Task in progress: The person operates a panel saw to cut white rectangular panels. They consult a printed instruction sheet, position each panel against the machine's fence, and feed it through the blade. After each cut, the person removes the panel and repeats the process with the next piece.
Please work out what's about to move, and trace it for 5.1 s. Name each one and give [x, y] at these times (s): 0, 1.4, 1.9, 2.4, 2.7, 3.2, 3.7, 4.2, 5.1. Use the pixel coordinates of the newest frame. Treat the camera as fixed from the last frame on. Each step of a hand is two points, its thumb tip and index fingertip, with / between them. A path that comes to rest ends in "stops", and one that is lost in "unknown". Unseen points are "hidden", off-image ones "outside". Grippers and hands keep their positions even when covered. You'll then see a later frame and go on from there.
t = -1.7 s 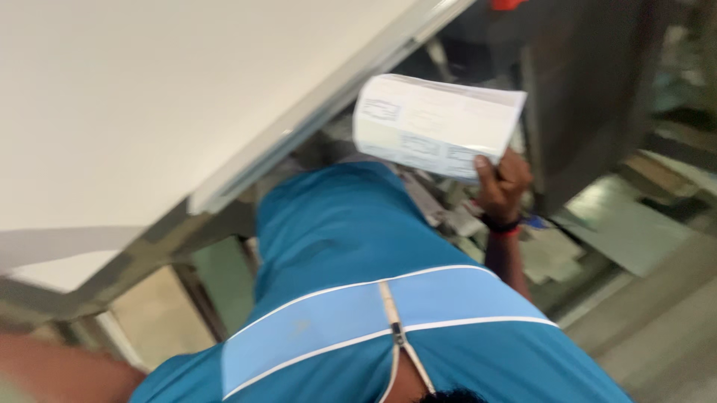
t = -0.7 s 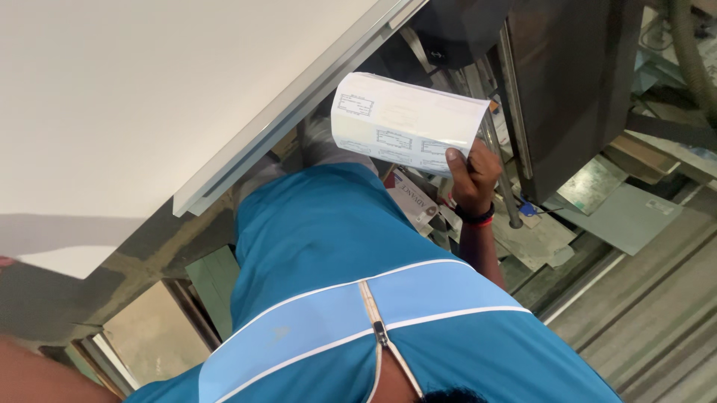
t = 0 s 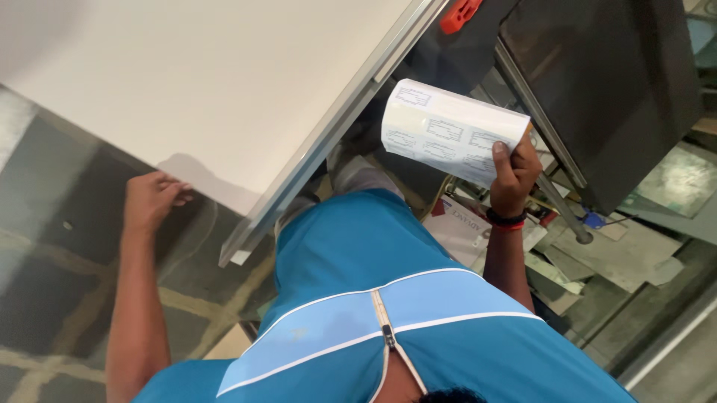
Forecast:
printed instruction sheet: [453, 132] [527, 67] [517, 80] [521, 56] [538, 31] [551, 51] [498, 60] [431, 60] [381, 24]
right hand: [501, 145]/[497, 136] [540, 96]/[541, 99] [529, 115]/[529, 120] [530, 93]/[531, 98] [545, 67]/[551, 73] [577, 71]/[584, 61] [555, 74]/[553, 64] [493, 50]/[487, 36] [438, 6]/outside

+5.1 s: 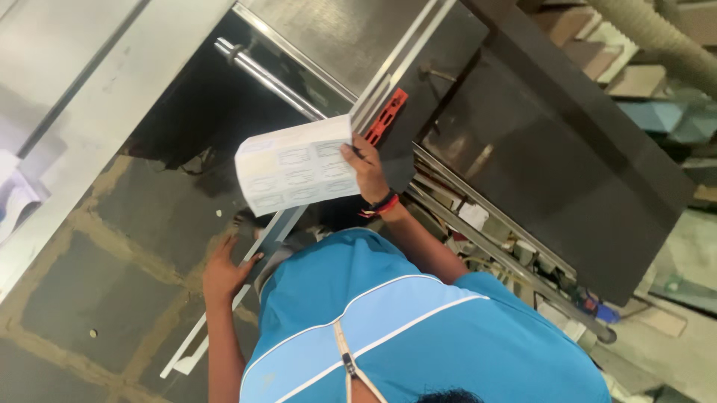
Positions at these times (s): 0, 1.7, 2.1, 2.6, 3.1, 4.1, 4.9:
printed instruction sheet: [298, 165] [279, 160] [280, 170] [277, 168] [272, 170] [288, 142] [299, 147]
left hand: [262, 255]/[235, 236] [270, 203]/[279, 191] [288, 204]/[283, 201] [297, 195]/[288, 194] [296, 197]/[285, 190] [230, 158]/[222, 139] [242, 156]/[242, 148]
right hand: [342, 147]/[333, 140] [570, 129]/[618, 132] [515, 174]/[552, 175] [510, 174]/[546, 174] [512, 175]/[547, 177] [418, 140]/[405, 117] [373, 148]/[362, 135]

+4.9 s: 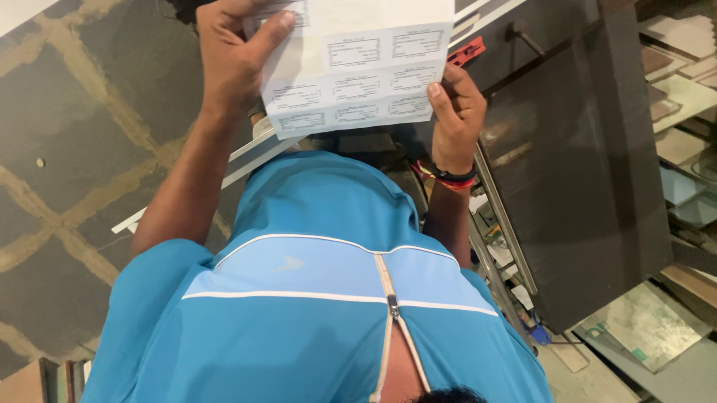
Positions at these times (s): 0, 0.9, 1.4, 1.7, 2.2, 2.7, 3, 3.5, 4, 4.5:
left hand: [289, 20]/[293, 9] [292, 15]/[297, 23] [290, 15]/[296, 17] stops

